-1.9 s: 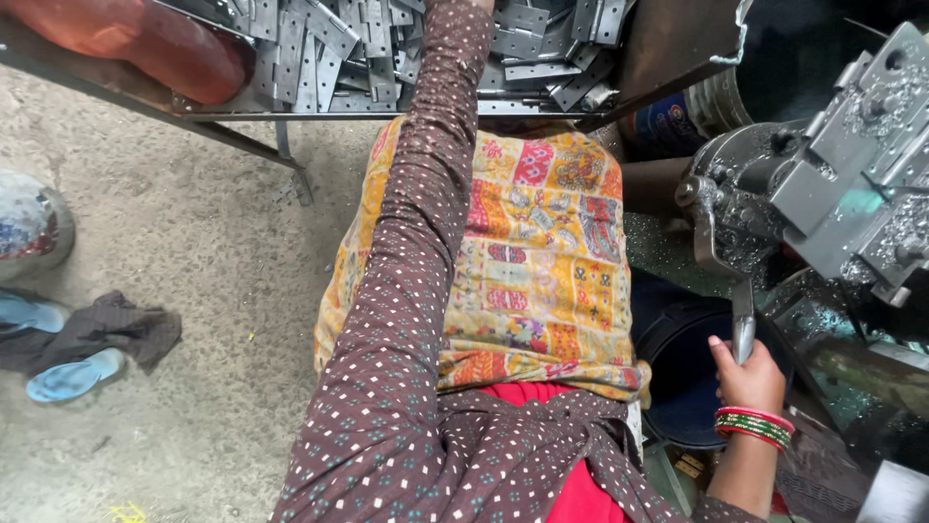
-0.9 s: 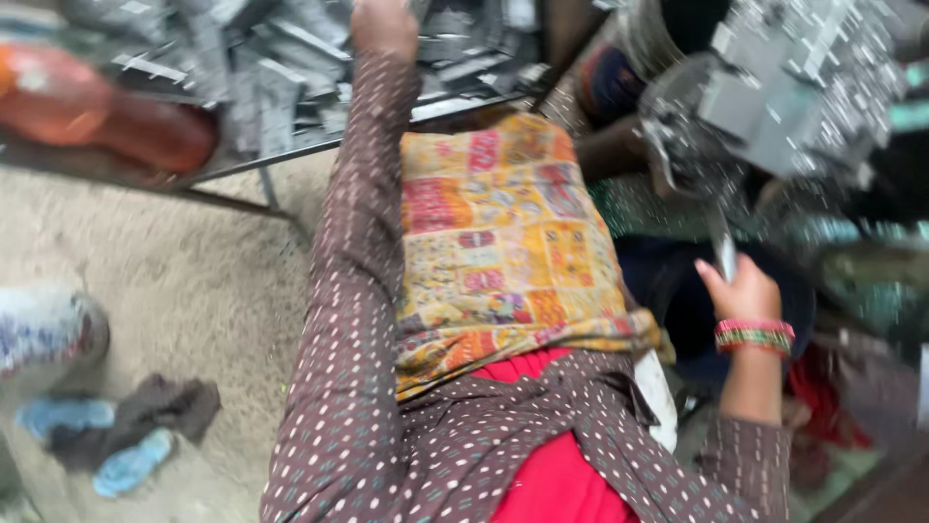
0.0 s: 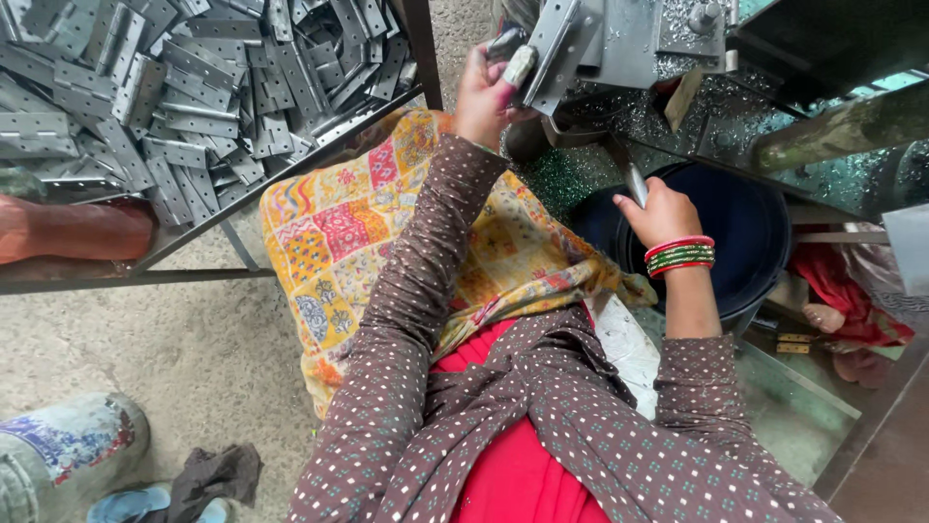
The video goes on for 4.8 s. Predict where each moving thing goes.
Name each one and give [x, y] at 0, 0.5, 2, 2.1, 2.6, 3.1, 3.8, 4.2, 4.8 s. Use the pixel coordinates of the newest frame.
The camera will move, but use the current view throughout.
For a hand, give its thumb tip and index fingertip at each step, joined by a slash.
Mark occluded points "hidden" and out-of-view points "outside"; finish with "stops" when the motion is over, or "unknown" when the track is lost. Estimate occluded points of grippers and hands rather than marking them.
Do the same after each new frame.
metal machine lever handle: [624, 160] [624, 157] [612, 171] [609, 175] [603, 186] [612, 174] [612, 172] [617, 168] [610, 177]
steel hinge: [549, 51] [584, 42] hidden hidden hidden hidden hidden hidden hidden
left hand: [524, 65]/[509, 46] [583, 93]/[573, 52] [622, 42]/[618, 29] [617, 44]/[617, 27] [619, 45]/[621, 22] [611, 22]/[605, 24] [617, 10]/[617, 14] [617, 20]/[615, 20] unknown
right hand: [619, 200]/[648, 199] [615, 201]/[650, 202] [603, 210]/[625, 213] [602, 212]/[624, 214] [597, 216]/[615, 218] [605, 209]/[628, 212] [609, 206]/[635, 207] [609, 208]/[635, 209] [602, 211]/[625, 210]

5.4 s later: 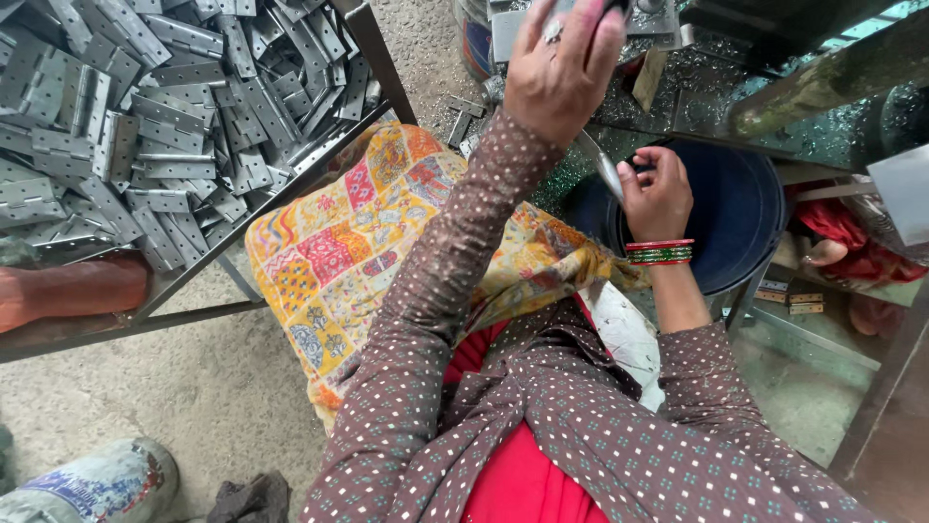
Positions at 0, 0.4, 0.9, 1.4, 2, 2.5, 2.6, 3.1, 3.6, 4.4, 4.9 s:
metal machine lever handle: [599, 160] [598, 152] [594, 155] [587, 170] [588, 167] [584, 175] [585, 171] [585, 170] [604, 154] stops
steel hinge: [584, 7] [526, 5] [559, 10] [558, 10] hidden hidden hidden hidden hidden hidden hidden
steel hinge: hidden hidden hidden hidden hidden hidden hidden hidden hidden [335, 66] [547, 20]
left hand: [602, 35]/[604, 14] [539, 30]/outside [582, 45]/[569, 24] [578, 48]/[574, 23] [579, 29]/[578, 11] [572, 25]/[571, 15] [572, 35]/[570, 22] [576, 7]/[574, 8] [390, 90]/[357, 63] [333, 84]/[292, 63] [555, 81]/[537, 19]
right hand: [620, 167]/[641, 158] [623, 168]/[640, 160] [613, 169]/[631, 163] [582, 203]/[606, 197] [587, 200]/[608, 196] [581, 204]/[600, 204] [581, 208]/[601, 204] [586, 199]/[604, 199] [601, 194]/[630, 192] [602, 192]/[632, 189] [600, 190]/[632, 184]

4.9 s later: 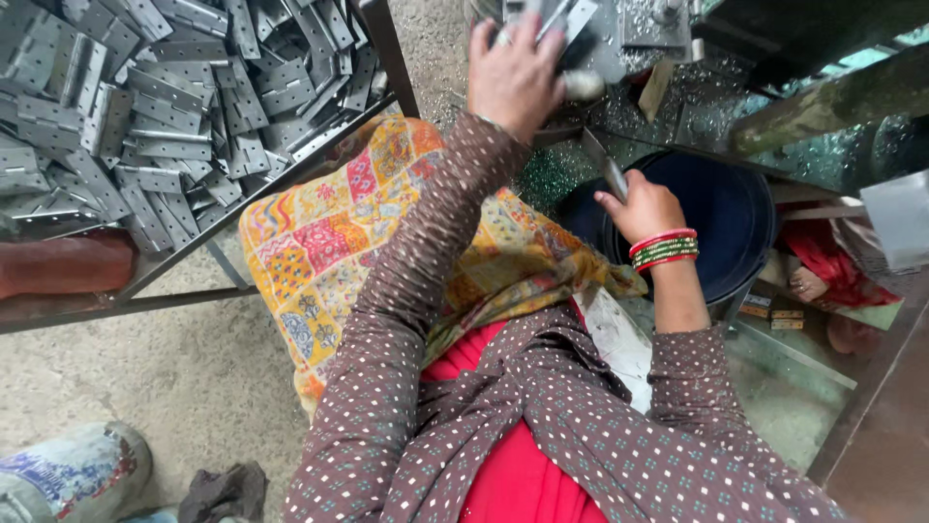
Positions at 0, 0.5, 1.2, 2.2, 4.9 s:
left hand: [563, 85]/[549, 24] [546, 89]/[560, 61] [564, 89]/[572, 55] [601, 70]/[590, 26] unknown

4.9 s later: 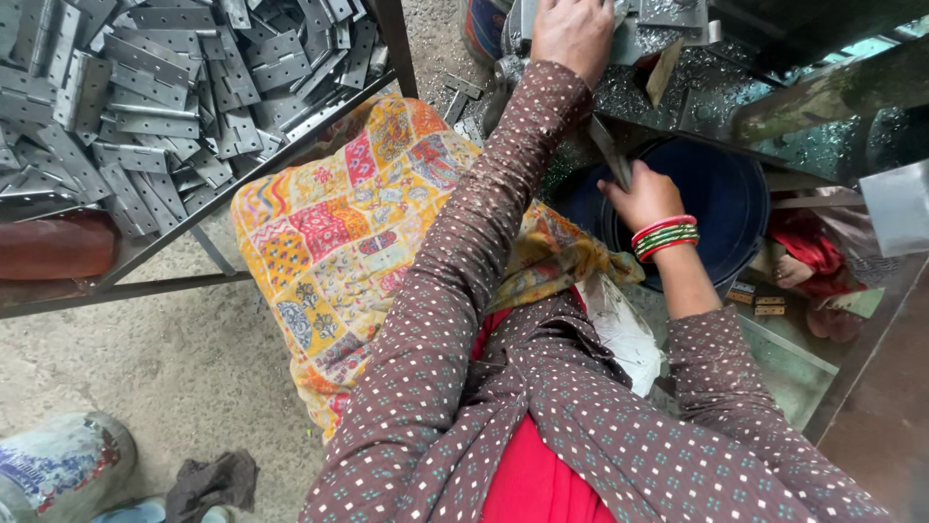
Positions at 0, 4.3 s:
right hand: [600, 185]/[630, 184] [638, 142]/[663, 131]

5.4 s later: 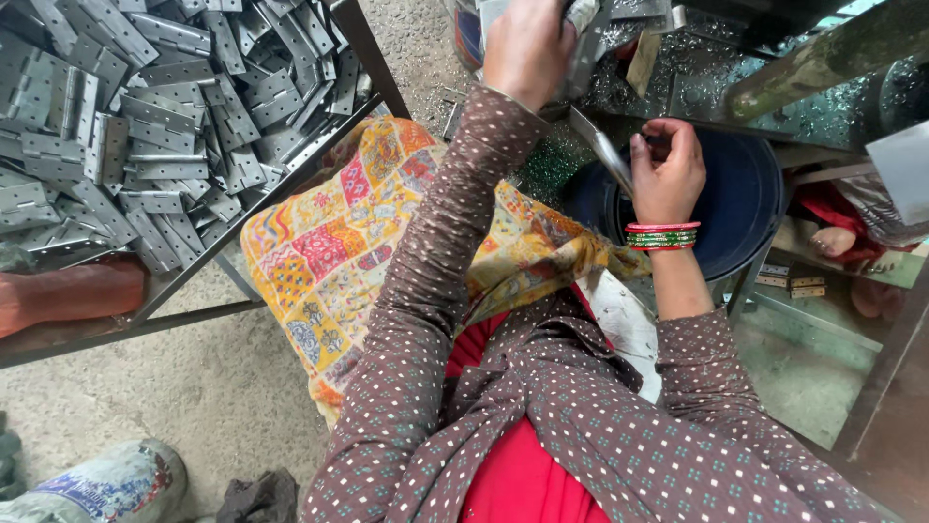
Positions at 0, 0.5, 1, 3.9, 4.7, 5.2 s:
metal machine lever handle: [601, 145] [599, 150] [603, 151] [583, 163] [580, 161] [596, 147]
steel hinge: [559, 20] [534, 4] [549, 21] hidden hidden hidden
left hand: [564, 23]/[556, 2] [552, 9]/outside [570, 48]/[562, 22] [561, 11]/[562, 17] [561, 1]/[563, 8] [414, 75]/[386, 45]
right hand: [635, 139]/[653, 130] [633, 141]/[651, 133] [632, 143]/[649, 135] [578, 190]/[599, 189] [578, 187]/[597, 187] [594, 192]/[617, 186]

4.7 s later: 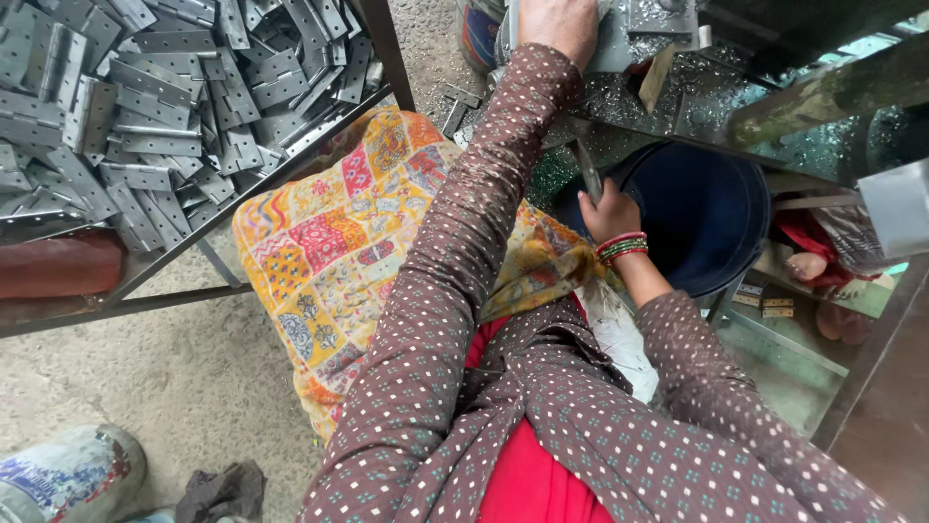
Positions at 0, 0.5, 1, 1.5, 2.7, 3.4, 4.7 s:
metal machine lever handle: [585, 166] [605, 153] [589, 169] [591, 150] [595, 154] [596, 159] [580, 175]
steel hinge: hidden hidden hidden [327, 67] [361, 25] [531, 27] [563, 28]
left hand: [581, 3]/[581, 10] [427, 65]/[402, 32] unknown
right hand: [581, 192]/[600, 192] [600, 198]/[623, 194] [585, 209]/[605, 211] [589, 194]/[609, 196] [590, 196]/[609, 198] [590, 195]/[613, 194] [577, 209]/[596, 208]

